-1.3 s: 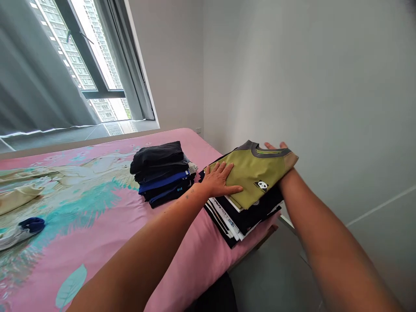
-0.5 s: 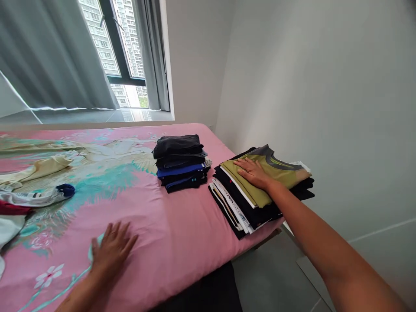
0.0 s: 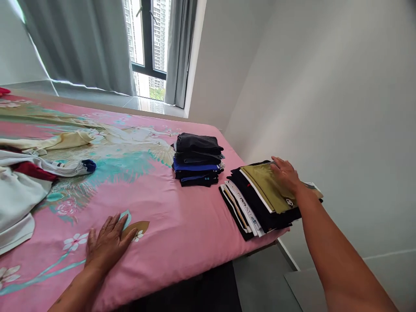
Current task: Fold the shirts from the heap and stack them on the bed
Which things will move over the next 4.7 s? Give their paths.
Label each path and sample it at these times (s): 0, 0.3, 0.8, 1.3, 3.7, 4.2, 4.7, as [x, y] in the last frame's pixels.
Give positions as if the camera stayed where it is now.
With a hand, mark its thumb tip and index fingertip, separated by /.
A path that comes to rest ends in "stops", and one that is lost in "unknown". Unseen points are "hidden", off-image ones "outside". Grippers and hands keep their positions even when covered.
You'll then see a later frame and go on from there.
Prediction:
white T-shirt with red sleeves: [18, 198] [18, 198] [18, 198] [18, 198] [149, 269] hidden [97, 224]
left hand: [134, 227]/[128, 214] [134, 228]/[129, 214] [133, 235]/[128, 221] [98, 258]/[103, 247] outside unknown

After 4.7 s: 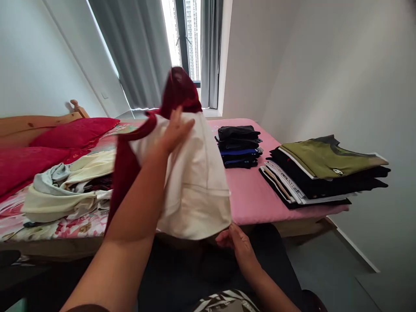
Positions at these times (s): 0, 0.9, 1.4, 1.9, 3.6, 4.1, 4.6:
white T-shirt with red sleeves: [185, 173] [196, 184] [194, 184] [217, 199] [182, 149] [190, 206] [188, 201]
right hand: [232, 226]/[219, 229] [213, 191]/[208, 185] [213, 181]/[213, 182] [287, 213]/[286, 209] [300, 152]/[299, 140] [247, 228]/[241, 223] [236, 219]/[238, 224]

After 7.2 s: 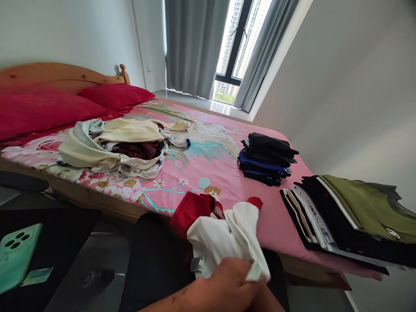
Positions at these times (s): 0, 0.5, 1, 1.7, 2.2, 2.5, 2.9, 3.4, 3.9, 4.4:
white T-shirt with red sleeves: [221, 236] [231, 234] [195, 203] [207, 217] [210, 231] [233, 227] [223, 203] [215, 202] [217, 205] [226, 219]
left hand: [262, 275]/[259, 293] [274, 279]/[273, 294] [148, 185]/[160, 183] [206, 179]/[207, 177] [216, 180]/[213, 180] unknown

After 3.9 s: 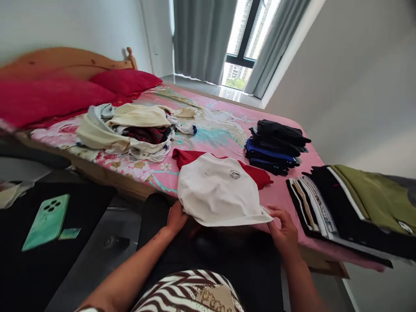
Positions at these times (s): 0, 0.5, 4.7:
white T-shirt with red sleeves: [218, 189] [225, 201] [219, 171]
left hand: [186, 211]/[187, 205] [188, 206]/[189, 199] [185, 186]/[184, 188]
right hand: [268, 217]/[270, 216] [295, 228]/[296, 219] [275, 209]/[272, 209]

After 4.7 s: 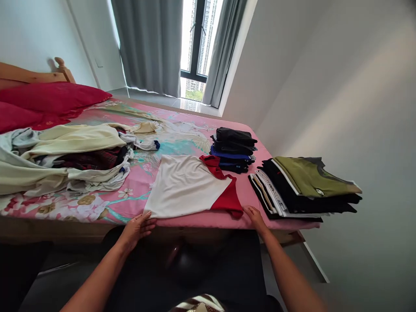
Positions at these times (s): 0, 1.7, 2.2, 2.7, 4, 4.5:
left hand: [152, 212]/[152, 214] [153, 214]/[153, 213] [153, 213]/[153, 212] [153, 214]/[153, 214] [151, 200]/[150, 201] [150, 202]/[150, 204]

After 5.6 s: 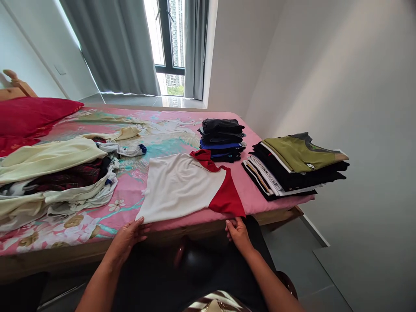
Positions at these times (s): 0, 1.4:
right hand: [225, 221]/[226, 221] [221, 222]/[222, 235]

